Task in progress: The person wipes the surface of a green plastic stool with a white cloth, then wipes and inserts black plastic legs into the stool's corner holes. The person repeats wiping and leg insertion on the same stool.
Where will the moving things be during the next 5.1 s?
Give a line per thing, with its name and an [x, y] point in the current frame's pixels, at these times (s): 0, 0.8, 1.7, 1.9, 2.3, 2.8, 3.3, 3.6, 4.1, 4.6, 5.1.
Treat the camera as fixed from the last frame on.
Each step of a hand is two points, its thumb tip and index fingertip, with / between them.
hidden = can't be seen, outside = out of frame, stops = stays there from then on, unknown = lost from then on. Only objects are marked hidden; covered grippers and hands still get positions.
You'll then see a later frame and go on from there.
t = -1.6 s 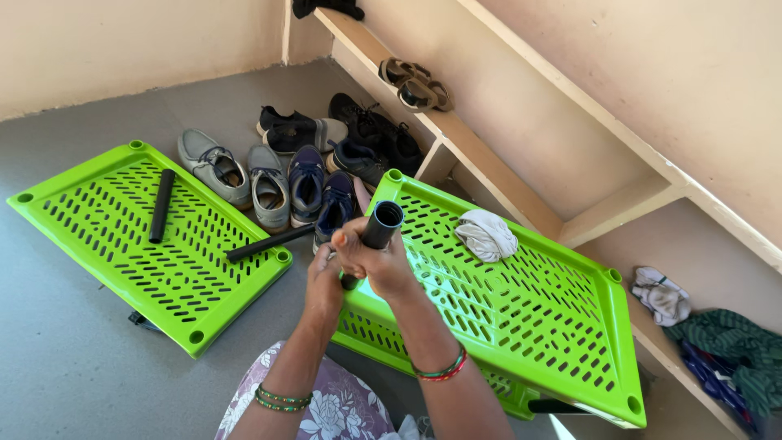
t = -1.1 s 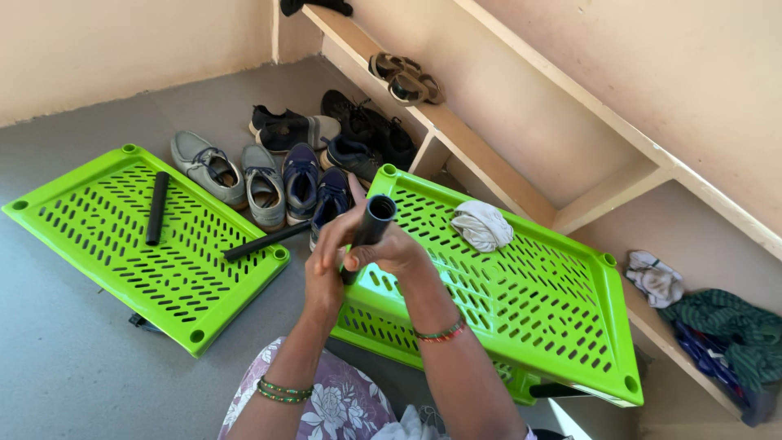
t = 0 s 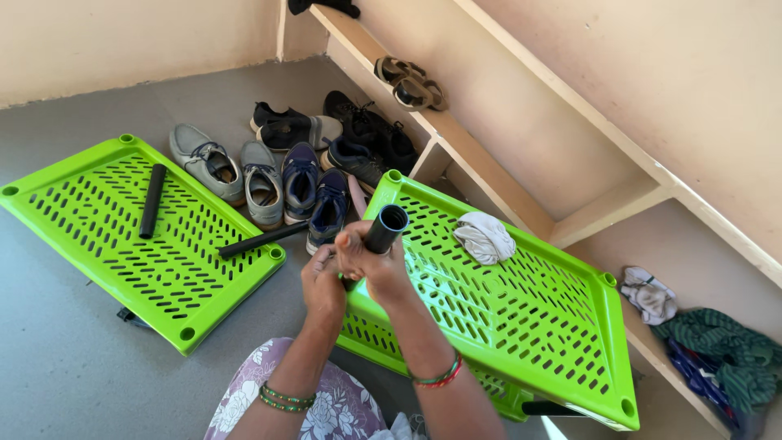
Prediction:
left hand: [344, 254]/[351, 248] [341, 261]/[350, 251] [339, 260]/[346, 249] [338, 256]/[346, 242] [395, 260]/[358, 228] [388, 264]/[375, 263] [387, 233]/[382, 232] [388, 261]/[373, 264] [394, 233]/[385, 238] [402, 257]/[374, 251] [400, 236]/[389, 240]
right hand: [345, 238]/[352, 256] [346, 242]/[362, 257] [343, 222]/[355, 246] [333, 230]/[345, 218] [357, 288]/[358, 238] [367, 310]/[356, 262] [350, 301]/[360, 249] [368, 309]/[360, 265] [351, 301]/[362, 251] [360, 295]/[363, 244] [354, 301]/[360, 250]

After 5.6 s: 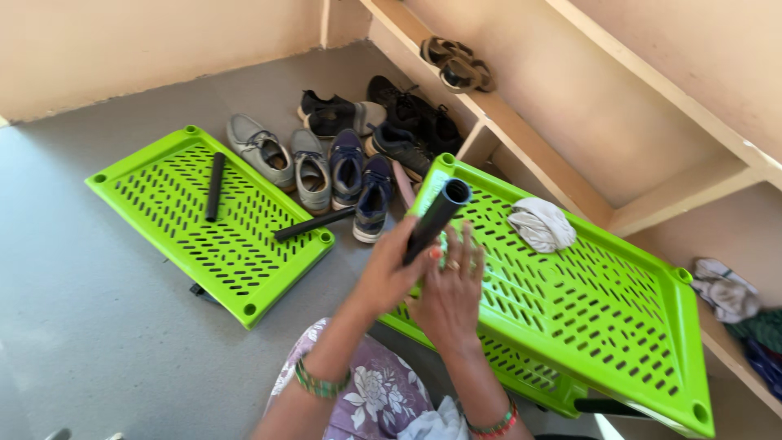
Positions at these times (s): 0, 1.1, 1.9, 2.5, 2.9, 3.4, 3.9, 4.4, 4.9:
black plastic tube leg: [429, 229] [409, 234] stops
black plastic tube leg: [315, 222] [305, 226] [364, 342] [538, 177] [613, 213] [600, 229] [592, 197] [565, 219] [576, 230]
white cloth: [541, 225] [541, 225] [541, 225] [550, 226] [609, 207] [620, 215] [585, 219] [574, 235] [581, 232]
left hand: [437, 253]/[429, 233] [293, 249]/[280, 241] [309, 382]/[320, 374] [498, 196]/[515, 203] [563, 223]/[555, 239] [557, 227]/[559, 260] [548, 205]/[543, 222] [538, 191]/[533, 195] [531, 212]/[536, 205]
right hand: [408, 288]/[429, 247] [306, 289]/[297, 238] [462, 305]/[473, 273] [559, 215]/[554, 209] [612, 202]/[608, 193] [633, 205]/[625, 196] [584, 212]/[586, 197] [558, 241]/[567, 212] [588, 218]/[585, 219]

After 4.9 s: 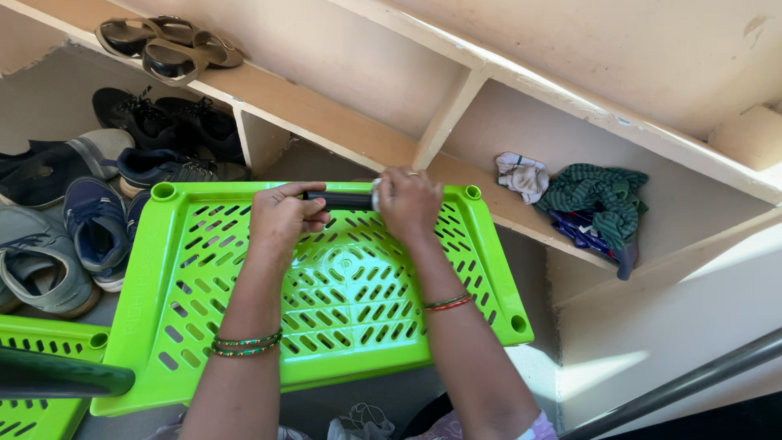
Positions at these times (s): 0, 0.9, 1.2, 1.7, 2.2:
black plastic tube leg: [364, 202] [383, 217] [375, 212] [373, 211] [379, 215]
white cloth: [381, 194] [336, 217] [392, 201] [379, 206] [360, 213]
left hand: [320, 198]/[325, 187] [332, 205]/[332, 192] [328, 223]/[326, 197] stops
right hand: [379, 179]/[380, 179] [345, 192]/[351, 193] [387, 181]/[393, 188] [374, 188]/[379, 188] [360, 195]/[365, 198]

